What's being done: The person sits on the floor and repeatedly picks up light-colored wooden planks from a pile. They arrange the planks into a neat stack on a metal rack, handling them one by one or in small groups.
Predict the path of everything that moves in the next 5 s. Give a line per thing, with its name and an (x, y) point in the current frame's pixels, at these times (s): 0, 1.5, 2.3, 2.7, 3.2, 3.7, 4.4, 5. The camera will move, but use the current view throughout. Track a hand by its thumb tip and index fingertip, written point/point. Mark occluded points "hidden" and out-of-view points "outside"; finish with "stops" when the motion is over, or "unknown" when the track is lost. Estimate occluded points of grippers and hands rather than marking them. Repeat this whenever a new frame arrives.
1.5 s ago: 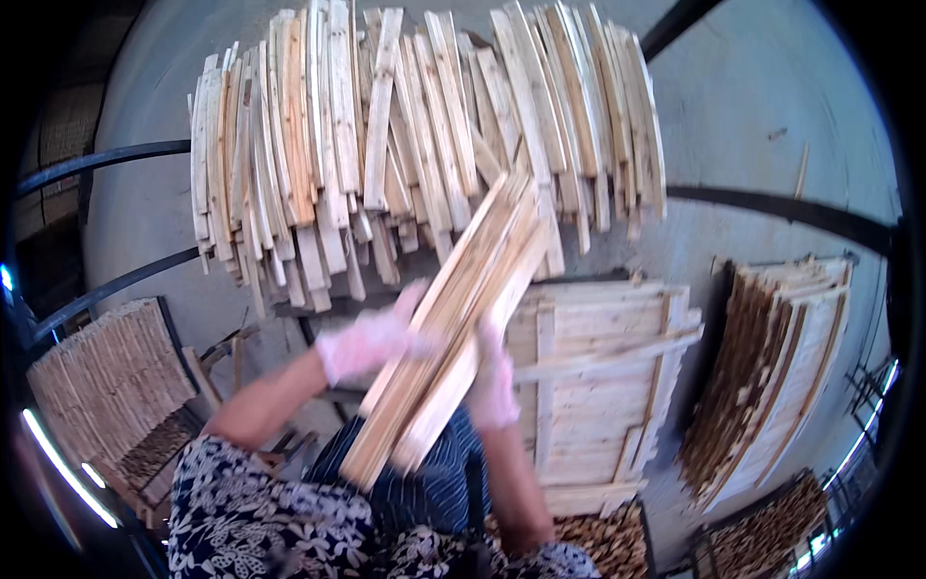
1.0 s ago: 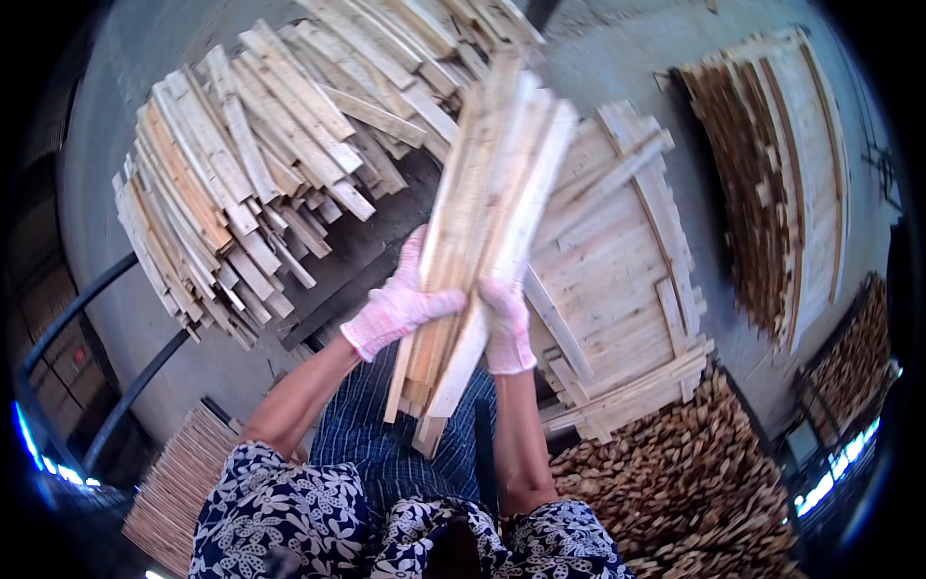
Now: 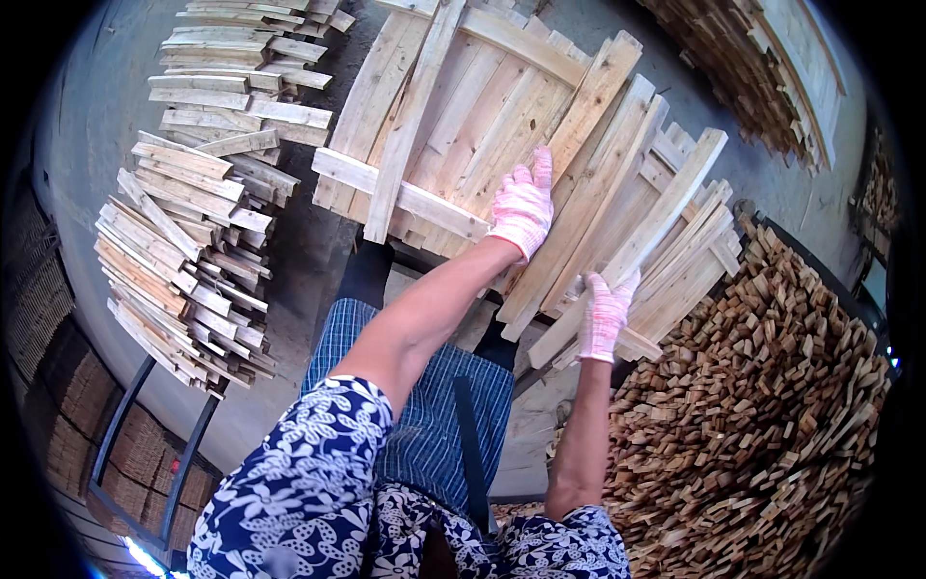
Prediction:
bundle of light wooden planks: (596, 203) (554, 167) (555, 184) (571, 198) (443, 94) (430, 106) (407, 108) (407, 108)
orange-tinted wooden plank: (569, 138) (373, 94) (364, 91) (364, 91) (364, 91) (387, 81) (355, 85) (355, 85)
pale wooden plank: (409, 116) (396, 95) stops
left hand: (548, 205)/(529, 149) (403, 107)/(401, 68) (497, 187)/(489, 125) (517, 201)/(516, 151) (449, 162)/(449, 111) (376, 109)/(363, 97) (316, 99)/(316, 90) outside/(259, 27)
right hand: (592, 274)/(627, 259) (522, 167)/(557, 143) (563, 215)/(608, 200) (616, 264)/(652, 251) (544, 209)/(591, 190) (430, 131)/(491, 119) (387, 57)/(399, 12) (328, 13)/(357, 8)

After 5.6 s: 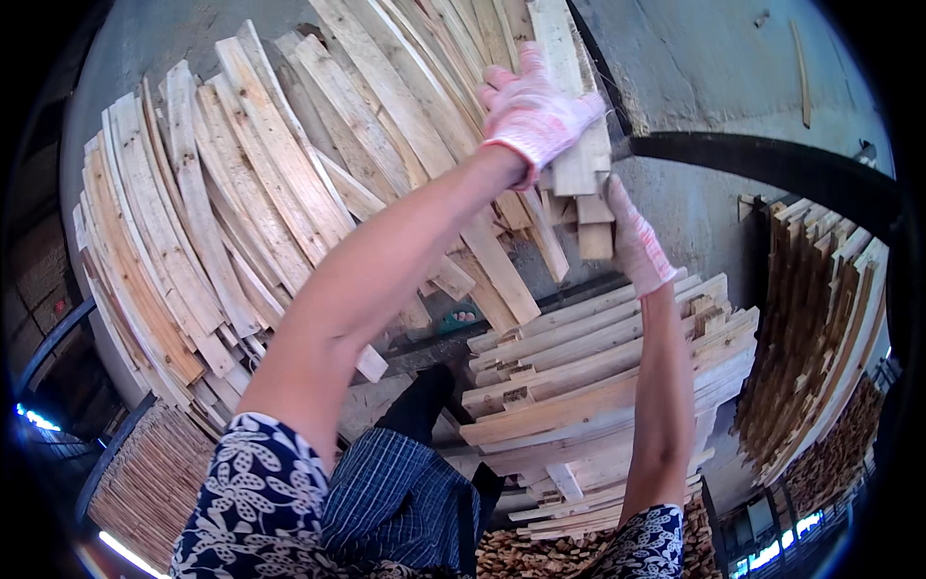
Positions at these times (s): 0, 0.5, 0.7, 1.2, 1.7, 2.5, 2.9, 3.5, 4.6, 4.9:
bundle of pale wooden planks: (567, 101) (495, 52) (406, 171) (394, 315) (629, 508) (620, 438) (627, 457) (638, 457) (646, 454) (648, 453)
left hand: (592, 109)/(511, 49) (509, 70)/(461, 50) (396, 242)/(373, 172) (373, 376)/(357, 320) (524, 547)/(521, 478) (604, 440)/(608, 381) (601, 456)/(616, 413) (604, 435)/(632, 404) (604, 446)/(638, 440) (606, 446)/(635, 436)
right hand: (611, 173)/(576, 175) (519, 128)/(531, 119) (419, 309)/(465, 255) (393, 344)/(433, 286) (563, 540)/(593, 511) (611, 505)/(636, 506) (613, 506)/(633, 503) (615, 477)/(639, 482) (608, 452)/(635, 458) (607, 466)/(636, 466)

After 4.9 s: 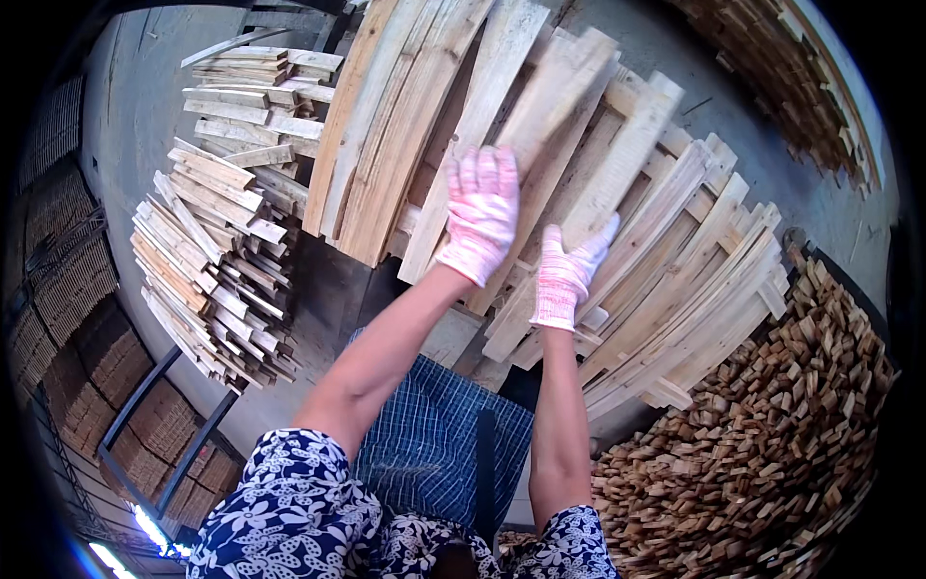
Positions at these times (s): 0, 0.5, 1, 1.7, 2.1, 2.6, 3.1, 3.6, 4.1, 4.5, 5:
bundle of pale wooden planks: (535, 152) (511, 158) (475, 148) (487, 164) (487, 164) (487, 164) (487, 164) hidden hidden hidden hidden
orange-tinted wooden plank: (337, 109) (337, 109) (348, 114) (345, 105) (342, 125) (365, 86) (350, 113) stops
thin pale wooden slat: (231, 43) (231, 43) (231, 43) (231, 43) (231, 43) (231, 43) (231, 43) (231, 43) (209, 41) (244, 55) (256, 69)
left hand: (504, 192)/(501, 147) (502, 179)/(501, 130) (343, 132)/(342, 127) (369, 57)/(367, 48) (357, 79)/(375, 51) (400, 51)/(380, 53) (261, 120)/(262, 119) (263, 110)/(246, 100) (267, 107)/(250, 96) (265, 108)/(249, 97) (254, 109)/(245, 102)
right hand: (553, 229)/(617, 217) (525, 212)/(592, 195) (477, 187)/(541, 163) (562, 216)/(615, 198) (582, 240)/(654, 231) (608, 237)/(650, 225) (440, 99)/(437, 68) (251, 36)/(255, 23) (210, 50)/(213, 36) (231, 55)/(227, 40) (253, 64)/(284, 46)

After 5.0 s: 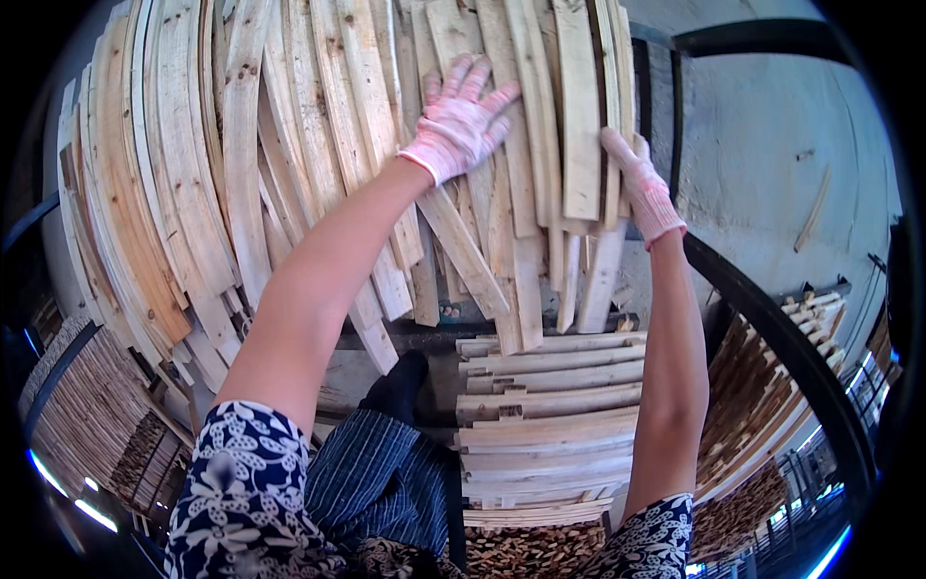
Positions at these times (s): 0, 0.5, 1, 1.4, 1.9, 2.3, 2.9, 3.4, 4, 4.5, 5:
bundle of mixed wooden planks: (596, 123) (582, 129) (435, 321) (401, 383) (555, 512) (555, 496) (543, 493) (544, 471) (560, 491) stops
left hand: (507, 122)/(508, 85) (569, 139)/(501, 105) (347, 412)/(341, 343) (372, 488)/(337, 412) (486, 576)/(499, 512) (510, 536)/(529, 497) (541, 515)/(555, 489) (551, 490)/(552, 477) (515, 468)/(546, 469) (508, 482)/(540, 472) (522, 503)/(545, 494)
right hand: (608, 133)/(616, 135) (569, 166)/(584, 145) (420, 457)/(407, 402) (403, 473)/(443, 401) (517, 564)/(536, 529) (526, 523)/(534, 504) (519, 517)/(524, 502) (523, 500)/(527, 492) (519, 518)/(538, 520) (523, 480)/(541, 478) (555, 489)/(575, 493)

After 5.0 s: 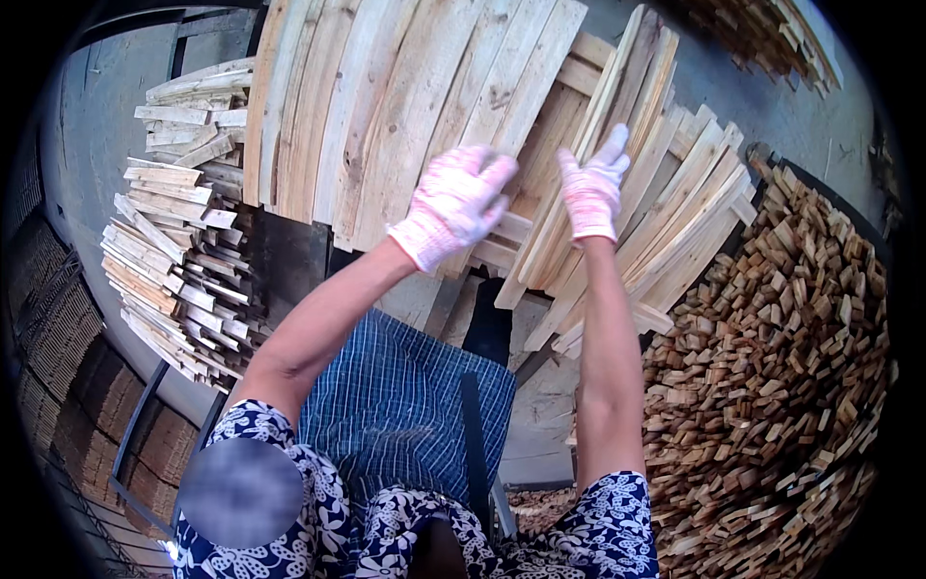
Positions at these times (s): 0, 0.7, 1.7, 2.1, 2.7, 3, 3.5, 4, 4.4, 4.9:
bundle of mixed wooden planks: (600, 159) (610, 175) (594, 168) (577, 183) (553, 161) (552, 166) (568, 160) (554, 156) stops
left hand: (502, 209)/(509, 164) (423, 198)/(376, 166) (554, 188)/(553, 138) (555, 186)/(560, 144) (469, 146)/(454, 126) (448, 191)/(428, 145) (443, 192)/(429, 142) (427, 190)/(412, 138) (600, 249)/(594, 208) (639, 238)/(617, 193)
right hand: (564, 151)/(620, 129) (578, 230)/(627, 211) (603, 208)/(643, 199) (591, 205)/(637, 192) (590, 142)/(643, 119) (561, 152)/(616, 136) (601, 138)/(622, 125) (653, 207)/(705, 203) (660, 246)/(699, 239) (667, 241)/(705, 237)

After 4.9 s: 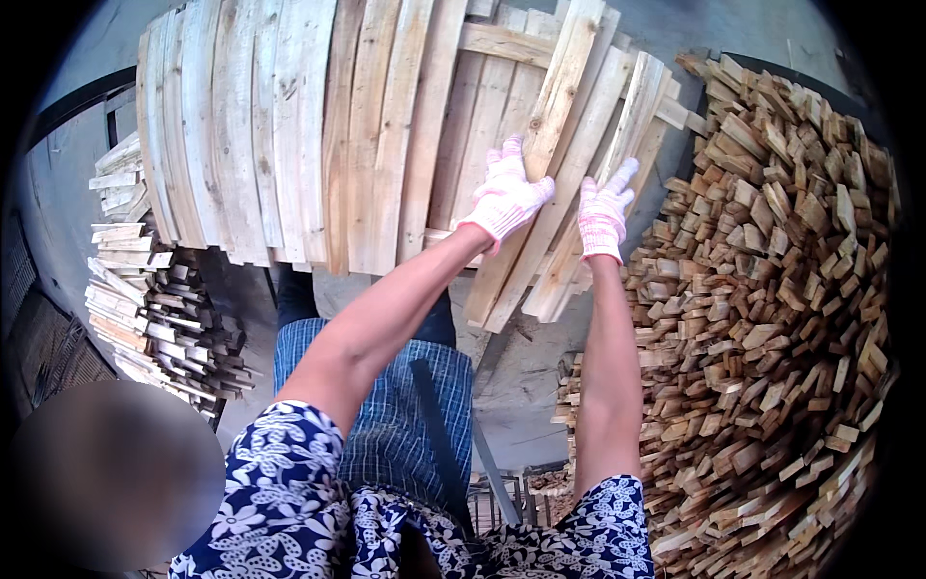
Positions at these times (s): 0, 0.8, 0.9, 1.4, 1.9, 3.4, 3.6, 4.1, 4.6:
orange-tinted wooden plank: (146, 142) (146, 142) (146, 142) (146, 142) (146, 142) (168, 159) (170, 153) (164, 160) (158, 167)
bunch of narrow wooden strips: (543, 159) (175, 249) (171, 278) (239, 279) (220, 269) (266, 241) (256, 248) (258, 282) (195, 290)
bunch of thin wooden strips: (605, 188) (281, 41) (212, 47) (207, 50) outside (124, 117) stops
left hand: (540, 182)/(503, 138) (242, 224)/(244, 215) (229, 254)/(237, 244) (281, 269)/(294, 265) (274, 264)/(288, 247) (322, 265)/(316, 247) (309, 265)/(305, 248) (319, 281)/(321, 281) (257, 306)/(263, 274)
right hand: (587, 180)/(637, 164) (385, 80)/(351, 13) (325, 56)/(273, 9) (283, 29)/(243, 13) outside (171, 201)/(180, 175) (173, 198)/(180, 174) (435, 119)/(479, 81) (342, 343)/(313, 289)

